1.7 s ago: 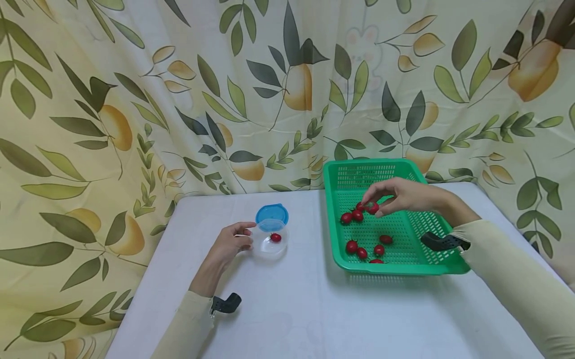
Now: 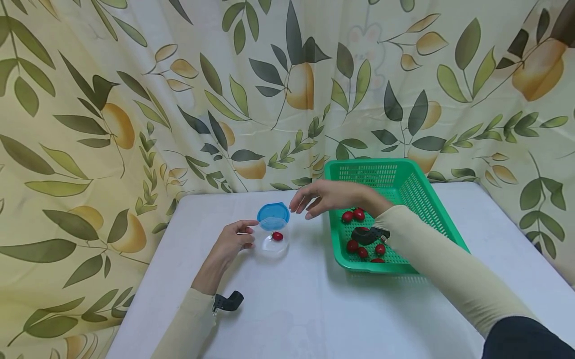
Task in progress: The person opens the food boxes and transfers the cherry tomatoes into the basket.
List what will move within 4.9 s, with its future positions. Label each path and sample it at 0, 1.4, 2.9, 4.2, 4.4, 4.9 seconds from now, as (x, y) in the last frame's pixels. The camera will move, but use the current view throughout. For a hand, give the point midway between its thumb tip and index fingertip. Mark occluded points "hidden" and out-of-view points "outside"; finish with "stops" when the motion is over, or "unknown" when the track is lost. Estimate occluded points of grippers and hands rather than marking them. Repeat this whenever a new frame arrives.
right hand: (308, 213) (277, 237) (278, 250) (280, 244) (281, 241) (292, 236)

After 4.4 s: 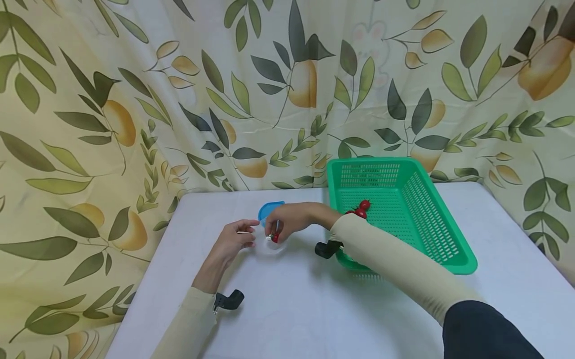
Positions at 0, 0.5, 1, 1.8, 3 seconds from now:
red cherry tomato: (275, 238) (286, 233) (304, 226) (334, 217) (369, 212)
right hand: (283, 240) (293, 235) (311, 228) (342, 219) (376, 214)

